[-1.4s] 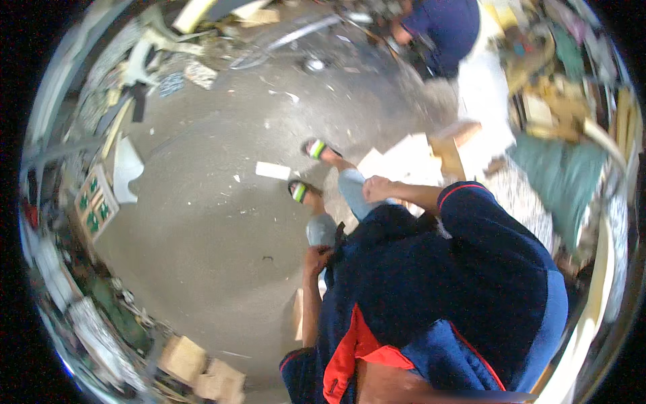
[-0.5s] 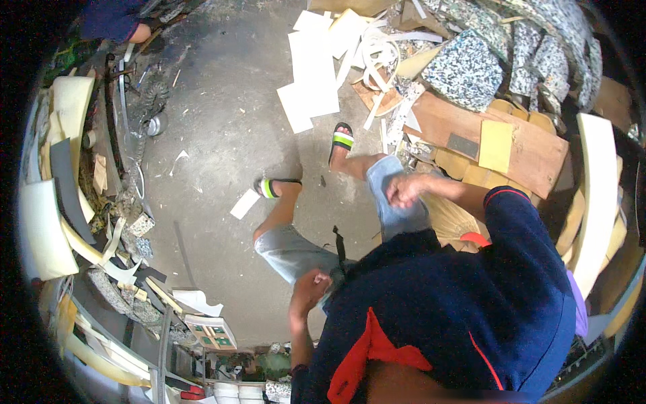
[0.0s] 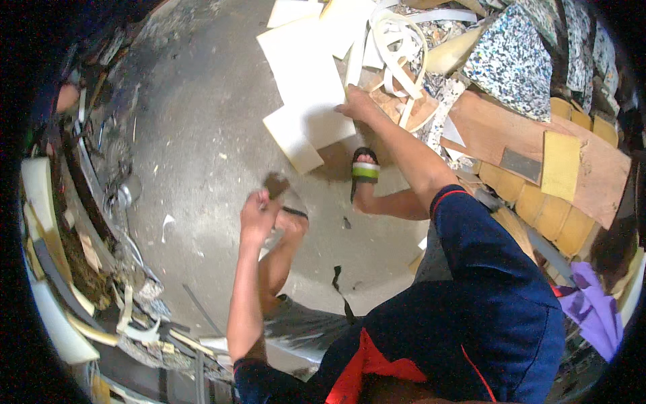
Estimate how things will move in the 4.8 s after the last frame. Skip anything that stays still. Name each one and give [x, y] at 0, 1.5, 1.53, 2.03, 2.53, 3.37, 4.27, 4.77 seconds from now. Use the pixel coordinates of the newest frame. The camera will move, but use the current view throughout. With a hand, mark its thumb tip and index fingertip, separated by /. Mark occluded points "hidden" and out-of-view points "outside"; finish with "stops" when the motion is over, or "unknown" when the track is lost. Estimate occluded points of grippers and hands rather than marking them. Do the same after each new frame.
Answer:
small wooden frame with rounded ends: [406, 105] [393, 96] [394, 96] [475, 88] [534, 90] [494, 48] [292, 82] [237, 118]
thin white foam sheets: [305, 89] [312, 57] [311, 58] [360, 86] [402, 95] [365, 92] stops
tangle of long white foam strips: [397, 56] [397, 56] [397, 56] [397, 56] [397, 56] [397, 56] [305, 150] [303, 166]
left hand: [278, 202]/[270, 202] [302, 80]/[287, 72] [301, 80]/[285, 73] [354, 89]/[341, 75] [399, 133]/[396, 111] [399, 73]/[357, 40] [291, 194]/[285, 174] [201, 163]/[191, 160]
right hand: [337, 109]/[347, 89] [422, 109]/[423, 113] [427, 108]/[428, 112] [505, 110]/[514, 103] [572, 100]/[578, 107] [550, 66]/[554, 69] [333, 61]/[341, 57] [271, 102]/[275, 94]

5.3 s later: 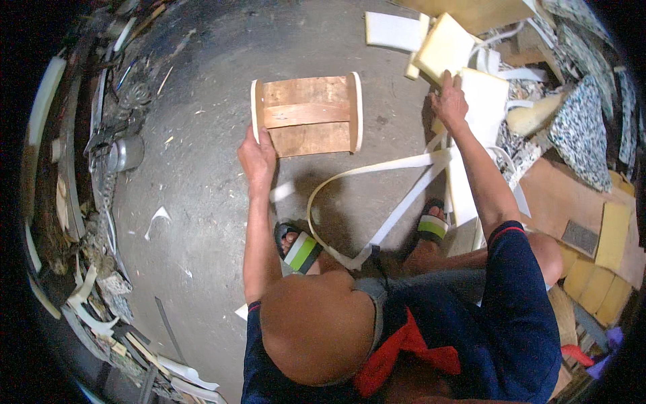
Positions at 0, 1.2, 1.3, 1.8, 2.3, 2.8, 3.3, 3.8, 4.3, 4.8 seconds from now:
small wooden frame with rounded ends: [306, 114] [313, 132] [289, 156] [306, 143] [299, 140] [303, 144] [299, 147] [290, 146] [292, 143] [298, 137]
rectangular pale yellow foam pad: [444, 48] [283, 91] [283, 90] [289, 90] [283, 85] [279, 96] [280, 98] [321, 60] [415, 50] [421, 66]
left hand: [262, 130]/[258, 123] [271, 174]/[258, 170] [267, 170]/[252, 164] [266, 162]/[256, 156] [257, 163]/[254, 156] [255, 164]/[253, 156] [250, 167]/[248, 162] [245, 165]/[245, 161] [246, 163]/[244, 160] [256, 165]/[253, 160]
right hand: [434, 94]/[448, 72] [286, 139]/[289, 124] [289, 132]/[293, 117] [302, 52]/[312, 41] [311, 69]/[323, 48] [309, 91]/[325, 73] [304, 92]/[321, 80] [367, 63]/[373, 62] [453, 77]/[446, 78] [459, 92]/[455, 94]

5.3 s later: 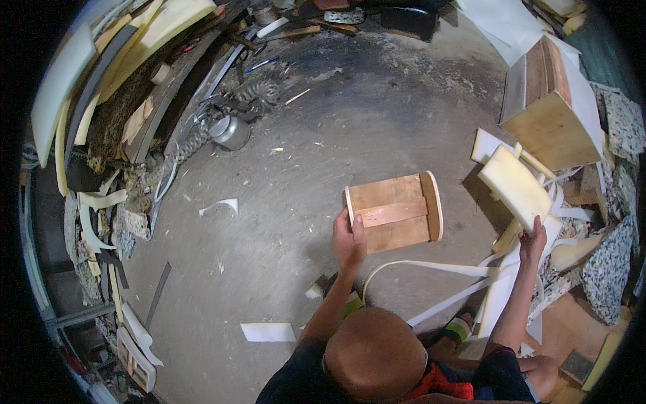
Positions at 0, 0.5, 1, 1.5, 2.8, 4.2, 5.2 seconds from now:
small wooden frame with rounded ends: [394, 212] [392, 210] [393, 211] [392, 212] [394, 206] [390, 204] [385, 202]
rectangular pale yellow foam pad: [516, 188] [530, 189] [536, 193] [519, 209] stops
tangle of long white foam strips: [439, 288] [439, 288] [439, 288] [439, 288] [490, 304] [513, 299] [431, 289]
left hand: [356, 217]/[348, 209] [351, 214]/[345, 205] [350, 214]/[344, 205] [348, 213]/[344, 208] [353, 207]/[347, 197] [345, 198]/[338, 194] [337, 197]/[328, 193]
right hand: [539, 216]/[535, 218] [555, 219]/[549, 221] [552, 223]/[552, 229] [435, 282]/[449, 255] [521, 281]/[527, 274] [506, 270]/[513, 268] [559, 251]/[563, 240]

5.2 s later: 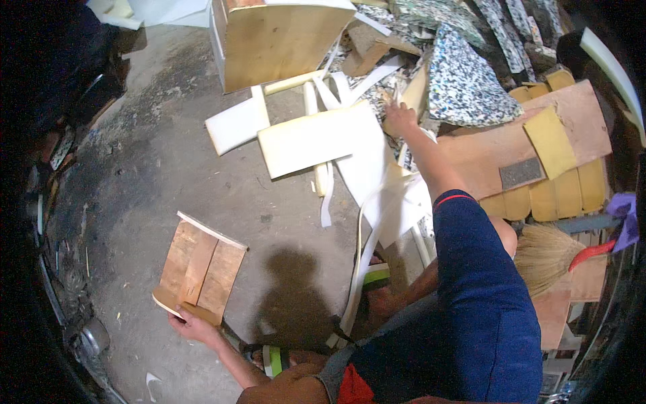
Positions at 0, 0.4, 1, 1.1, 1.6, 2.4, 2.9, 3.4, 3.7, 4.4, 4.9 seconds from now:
small wooden frame with rounded ends: [200, 270] [200, 270] [199, 266] [198, 265] [197, 266] [197, 266] [197, 266] [197, 266] [197, 266] [227, 297] [231, 295]
long thick cream foam block: [413, 93] [415, 98] [392, 29] [307, 125] [263, 233] [284, 243] [262, 238] [276, 246] [268, 263] [259, 262] [260, 261]
left hand: [174, 305]/[170, 305] [174, 307]/[170, 307] [183, 302]/[177, 302] [180, 300]/[175, 298] [246, 315]/[236, 316] [248, 308]/[246, 301] [239, 307]/[232, 302] [239, 312]/[232, 305] [181, 307]/[163, 306] [182, 246]/[181, 249] [177, 244]/[182, 252]
right hand: [393, 118]/[388, 107] [414, 117]/[406, 107] [401, 37]/[388, 6] [326, 134]/[294, 97] [269, 247]/[230, 219] [275, 250]/[269, 211] [242, 250]/[244, 215] [263, 249]/[266, 214] [273, 251]/[293, 237] [271, 250]/[278, 240] [263, 252]/[275, 241]

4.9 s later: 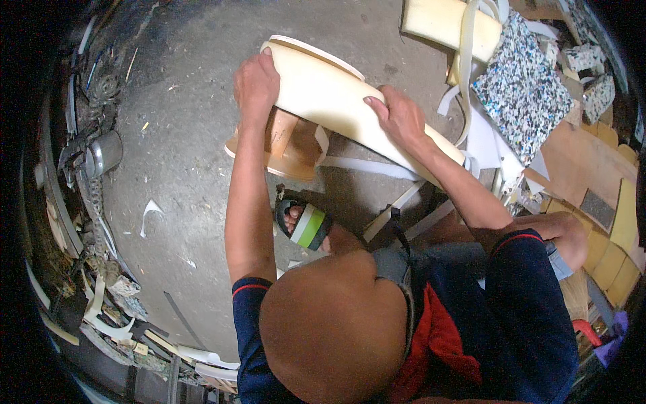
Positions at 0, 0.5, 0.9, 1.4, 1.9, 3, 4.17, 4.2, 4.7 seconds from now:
long thick cream foam block: [358, 109] [358, 108] [360, 108] [356, 107] [342, 102] [347, 99] [361, 108] [361, 107] [363, 115]
left hand: [267, 52]/[265, 66] [272, 52]/[264, 61] [271, 52]/[264, 53] [262, 53]/[264, 61] [287, 69]/[253, 70] [290, 72]/[256, 63] [283, 67]/[259, 49] stops
right hand: [367, 101]/[382, 99] [368, 101]/[380, 93] [356, 124]/[357, 102] [349, 133]/[352, 105] [358, 140]/[351, 102] [353, 136]/[344, 101] [356, 148]/[355, 103] [356, 148]/[356, 101] [364, 105]/[379, 97]

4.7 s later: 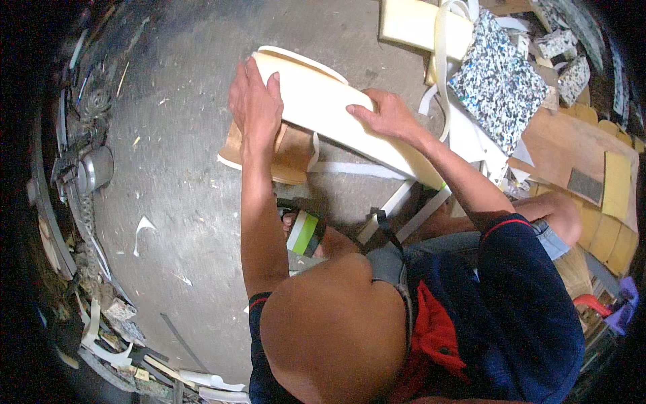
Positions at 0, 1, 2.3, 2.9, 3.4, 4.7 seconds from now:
small wooden frame with rounded ends: [288, 141] [288, 141] [280, 142] [272, 142] stops
left hand: [273, 75]/[248, 59] [337, 117]/[332, 71] [252, 147]/[242, 142] [249, 152]/[231, 148] [246, 87]/[225, 84] [281, 63]/[253, 62]
right hand: [349, 110]/[362, 103] [348, 113]/[355, 98] [369, 106]/[362, 95] [356, 102]/[358, 99] [356, 102]/[362, 107] [368, 103]/[369, 100]

